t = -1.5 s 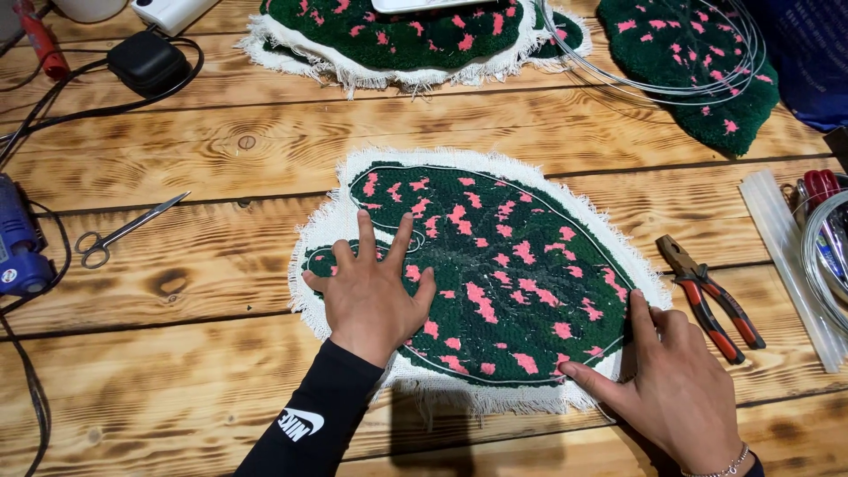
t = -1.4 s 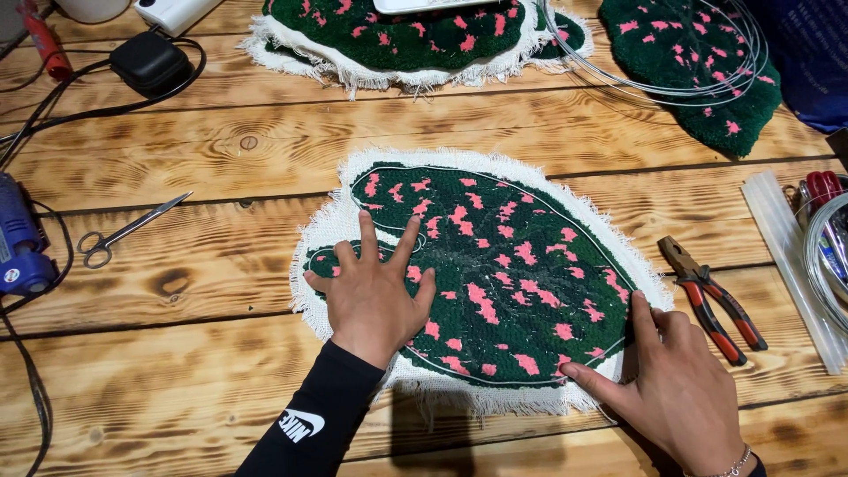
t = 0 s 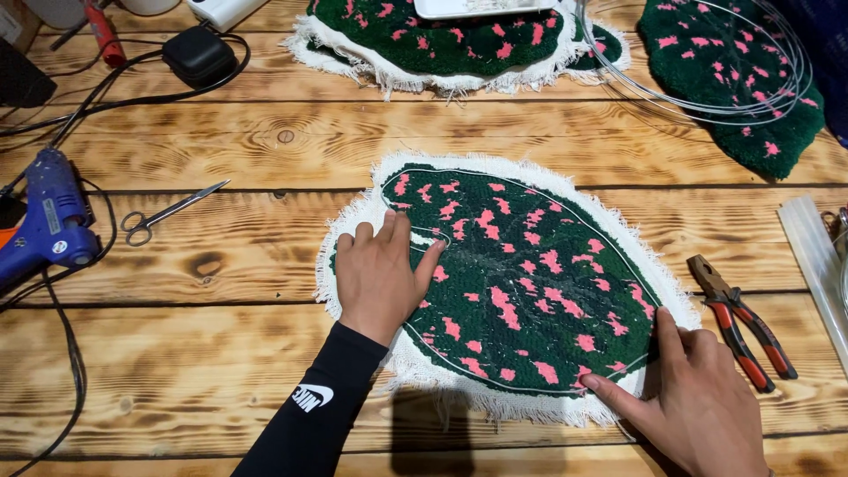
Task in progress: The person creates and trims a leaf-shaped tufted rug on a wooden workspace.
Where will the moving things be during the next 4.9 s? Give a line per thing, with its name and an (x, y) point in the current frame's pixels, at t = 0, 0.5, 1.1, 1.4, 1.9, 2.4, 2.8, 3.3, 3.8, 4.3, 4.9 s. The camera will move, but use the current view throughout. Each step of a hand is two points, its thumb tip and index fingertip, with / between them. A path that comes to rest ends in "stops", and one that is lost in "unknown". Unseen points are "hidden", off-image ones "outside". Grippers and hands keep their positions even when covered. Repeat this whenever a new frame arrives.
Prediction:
left hand: (438, 245)/(399, 216) (416, 244)/(398, 211) (421, 248)/(419, 227) (420, 249)/(419, 226) (419, 250)/(416, 227) (421, 250)/(418, 227) stops
right hand: (589, 383)/(672, 312) (592, 384)/(674, 316) (593, 386)/(676, 319) (593, 386)/(676, 319) (592, 385)/(673, 320) (592, 387)/(675, 317) (582, 384)/(673, 305) (587, 381)/(694, 325) (592, 375)/(698, 331) (595, 373)/(692, 333) (597, 386)/(683, 328)

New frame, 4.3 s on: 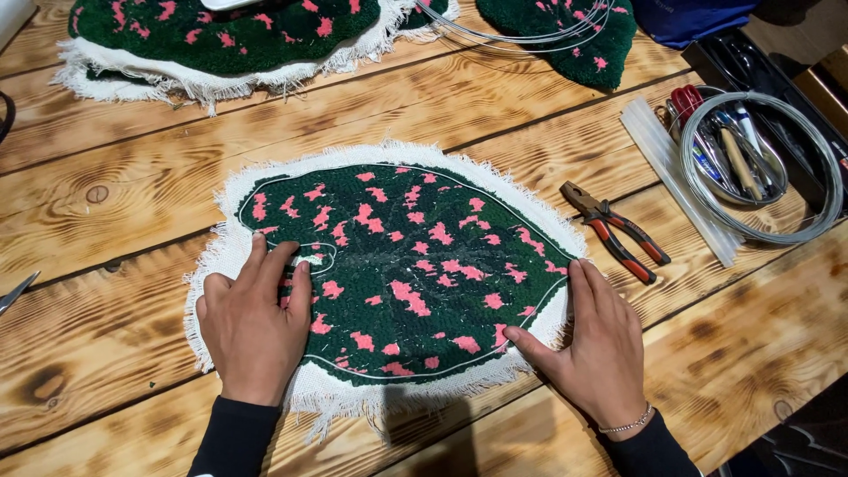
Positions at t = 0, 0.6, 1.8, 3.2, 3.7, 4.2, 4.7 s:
leaf-shaped wire outline: (399, 272) (402, 273) (417, 271) (411, 269) stops
right hand: (508, 332)/(579, 264) (513, 344)/(570, 263) (522, 343)/(571, 276) (607, 257)/(571, 245) (606, 258)/(579, 247) (575, 294)/(589, 258) (552, 321)/(594, 264)

